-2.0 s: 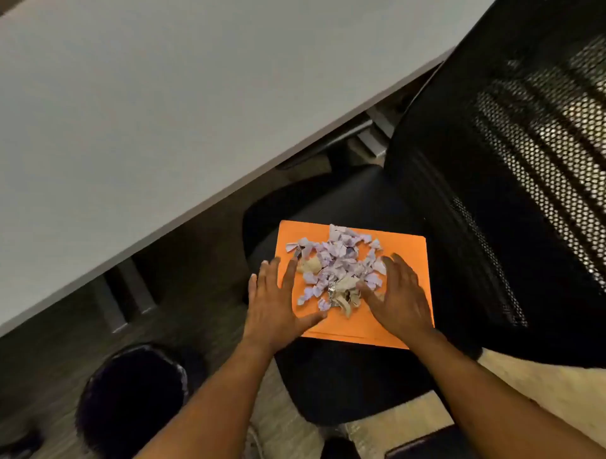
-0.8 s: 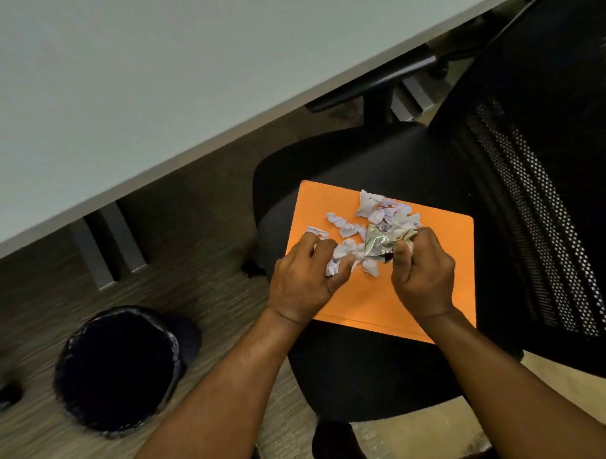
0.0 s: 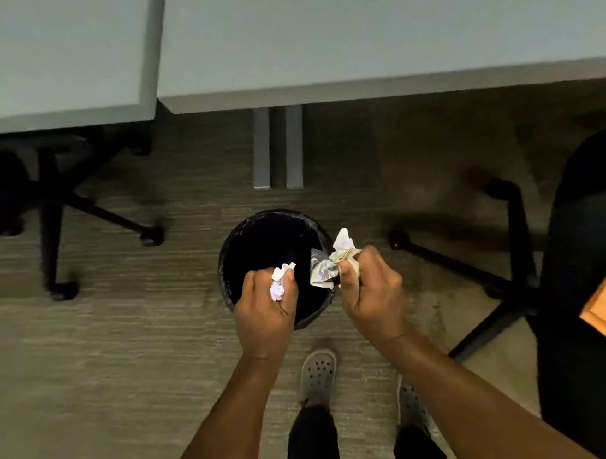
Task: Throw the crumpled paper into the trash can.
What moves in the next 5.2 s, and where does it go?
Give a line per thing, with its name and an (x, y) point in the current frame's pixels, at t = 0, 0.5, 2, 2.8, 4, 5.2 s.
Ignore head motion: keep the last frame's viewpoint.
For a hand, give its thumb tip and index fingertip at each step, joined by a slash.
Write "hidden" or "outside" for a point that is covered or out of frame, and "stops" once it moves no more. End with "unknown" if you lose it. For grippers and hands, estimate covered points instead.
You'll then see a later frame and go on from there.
handful of crumpled white paper: (280, 282) (268, 273) (297, 261) stops
crumpled paper with foil wrapper: (333, 260) (281, 258) (300, 277) stops
handful of crumpled white paper: outside outside outside outside hidden (259, 286)
handful of crumpled white paper: outside outside outside outside outside (339, 230)
left hand: (285, 269)/(278, 274) (272, 273)/(255, 262) (481, 308)/(437, 263) outside outside (259, 267)/(260, 295)
right hand: (350, 253)/(352, 269) (278, 260)/(288, 260) (493, 299)/(492, 261) outside outside (352, 217)/(344, 234)

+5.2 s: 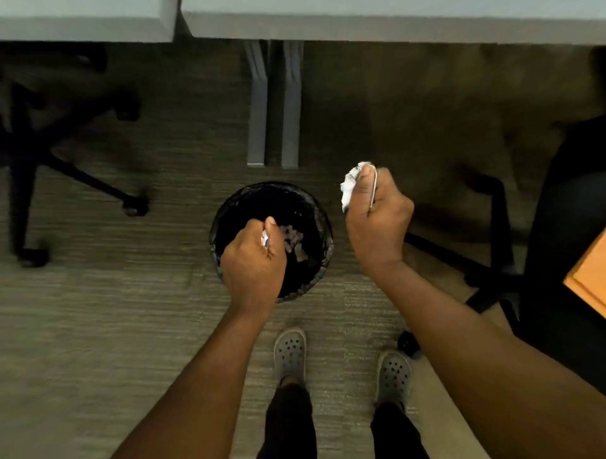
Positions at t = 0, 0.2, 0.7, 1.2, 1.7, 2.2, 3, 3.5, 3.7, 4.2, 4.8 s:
handful of crumpled white paper: (265, 239) (247, 236) hidden hidden hidden hidden hidden hidden hidden hidden hidden
handful of crumpled white paper: (352, 185) (282, 205) (257, 239) hidden hidden hidden hidden hidden hidden hidden hidden
small crumpled white paper: outside outside outside outside outside outside outside outside outside (364, 235) (266, 240)
left hand: (267, 220)/(266, 247) (247, 222)/(248, 239) (247, 253)/(232, 237) (282, 246)/(272, 223) (523, 245)/(510, 209) outside outside outside (585, 228)/(551, 252) (307, 251)/(300, 278) (258, 238)/(254, 235)
right hand: (367, 170)/(357, 190) (291, 193)/(290, 211) (257, 250)/(268, 224) (307, 248)/(318, 219) (585, 248)/(585, 219) outside outside outside outside (352, 214)/(355, 238) (263, 243)/(271, 229)

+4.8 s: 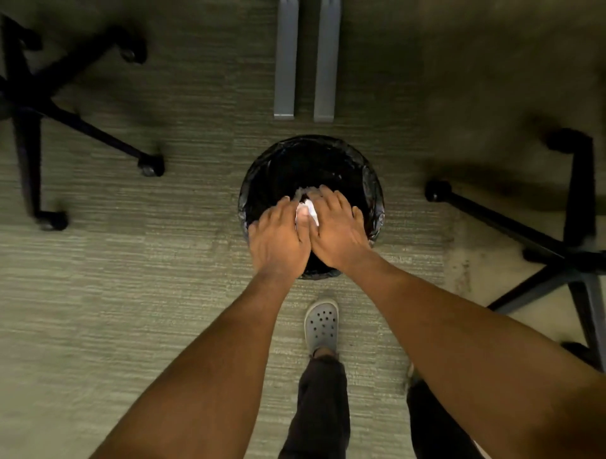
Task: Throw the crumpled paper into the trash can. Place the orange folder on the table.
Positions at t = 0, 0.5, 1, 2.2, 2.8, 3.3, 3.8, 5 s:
left hand: (302, 208)/(293, 203) (304, 235)/(290, 212) (440, 224)/(401, 192) outside unknown
right hand: (306, 213)/(313, 196) (318, 229)/(329, 202) (440, 226)/(445, 189) outside unknown

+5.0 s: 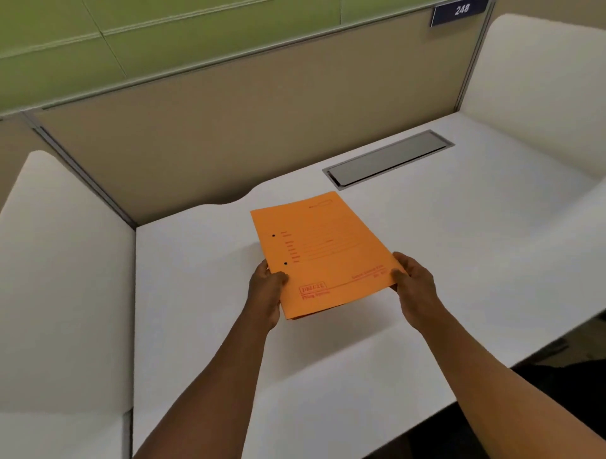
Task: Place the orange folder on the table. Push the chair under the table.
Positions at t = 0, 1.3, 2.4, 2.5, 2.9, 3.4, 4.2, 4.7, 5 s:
orange folder: (322, 253) (303, 211) stops
black mesh office chair: (554, 402) (554, 402) (554, 402) (554, 402) (554, 402) (554, 402) (554, 402) outside hidden
left hand: (284, 281)/(287, 259) (303, 253)/(285, 239) (317, 324)/(288, 297) (325, 347)/(295, 314) outside/(311, 441) outside unknown
right hand: (394, 277)/(388, 259) (334, 229)/(349, 214) (359, 304)/(372, 280) (364, 323)/(378, 296) outside/(425, 416) outside unknown

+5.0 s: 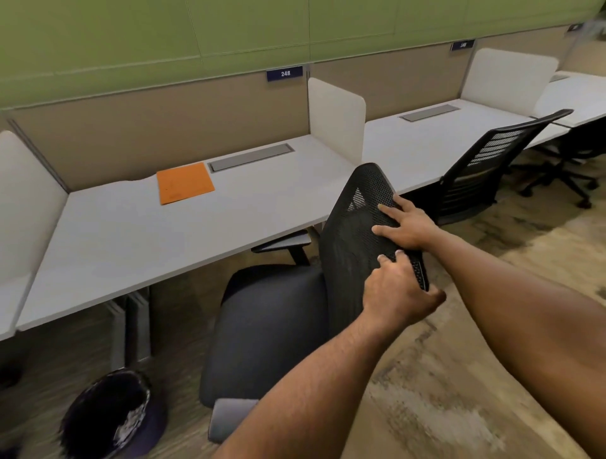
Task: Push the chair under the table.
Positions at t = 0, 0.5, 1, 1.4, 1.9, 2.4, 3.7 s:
black mesh office chair: (327, 303) (311, 326) (295, 338) (289, 353) (281, 383) (278, 365) (227, 282)
left hand: (436, 286)/(398, 253) (351, 387)/(341, 340) (251, 422)/(211, 397) (182, 454)/outside outside/(95, 452) (119, 409)/(86, 352) (114, 218)/(89, 212)
right hand: (373, 228)/(380, 206) (367, 289)/(373, 277) (303, 362)/(308, 339) (355, 315)/(369, 320) (348, 347)/(359, 320) (338, 290)/(347, 258) (238, 188)/(252, 182)

